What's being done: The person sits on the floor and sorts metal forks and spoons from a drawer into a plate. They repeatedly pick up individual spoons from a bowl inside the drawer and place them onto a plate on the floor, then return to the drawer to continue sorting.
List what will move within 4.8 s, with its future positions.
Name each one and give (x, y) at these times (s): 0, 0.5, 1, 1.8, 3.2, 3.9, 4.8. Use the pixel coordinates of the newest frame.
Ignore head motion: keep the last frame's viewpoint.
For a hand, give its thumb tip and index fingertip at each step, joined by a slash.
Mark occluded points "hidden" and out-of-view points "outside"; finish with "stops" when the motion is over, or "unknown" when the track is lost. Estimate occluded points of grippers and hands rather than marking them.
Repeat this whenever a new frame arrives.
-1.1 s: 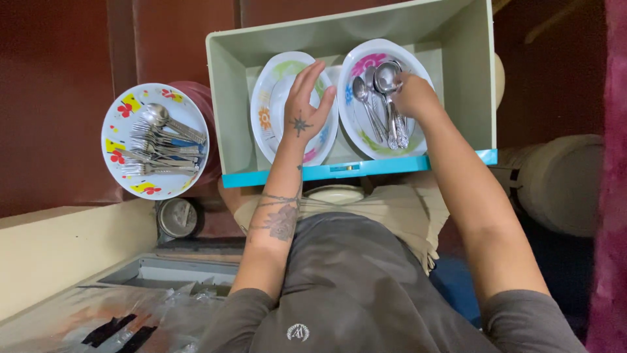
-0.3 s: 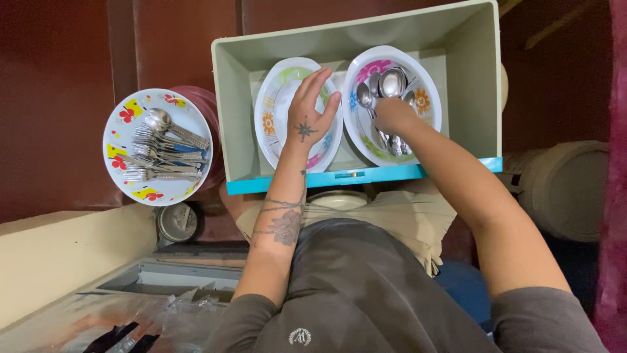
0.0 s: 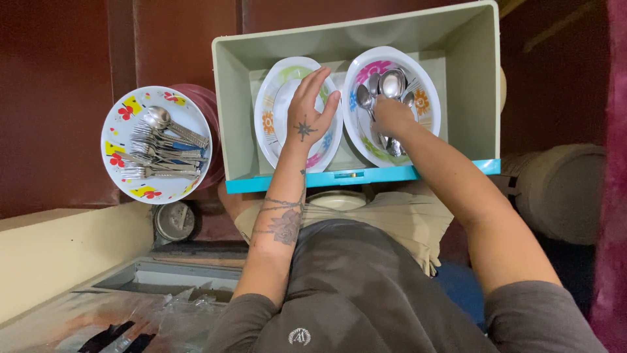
metal spoon: hidden hidden (391, 109) (396, 64) (380, 78) (340, 78) (356, 77)
left hand: (336, 93)/(329, 70) (336, 95)/(328, 73) (333, 96)/(326, 74) (335, 97)/(327, 75) (317, 104)/(299, 74) (287, 118)/(266, 90) (290, 103)/(273, 78)
right hand: (374, 124)/(381, 109) (374, 125)/(385, 124) (385, 107)/(390, 111) (393, 79)/(399, 67) (375, 82)/(380, 75) (338, 83)/(340, 71) (356, 83)/(359, 75)

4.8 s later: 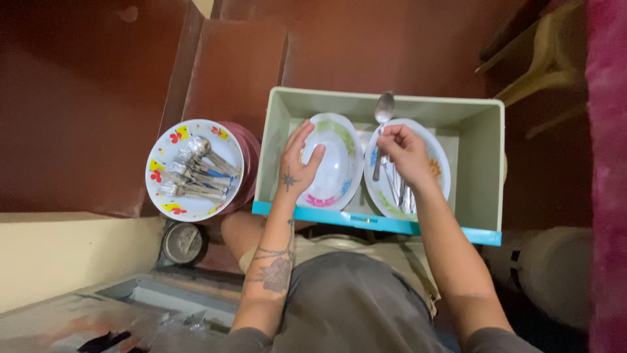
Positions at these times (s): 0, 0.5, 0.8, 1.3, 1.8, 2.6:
metal spoon: (380, 135) (321, 119) (279, 117) (223, 121) (218, 137) (221, 151)
left hand: (324, 147)/(313, 125) (278, 142)/(262, 122) (237, 149)/(218, 133) (176, 171)/(153, 163) (154, 180)/(131, 174) (162, 179)/(141, 174)
right hand: (379, 139)/(382, 134) (319, 122)/(321, 115) (280, 122)/(280, 116) (223, 123)/(225, 122) (218, 139)/(216, 136) (223, 148)/(222, 149)

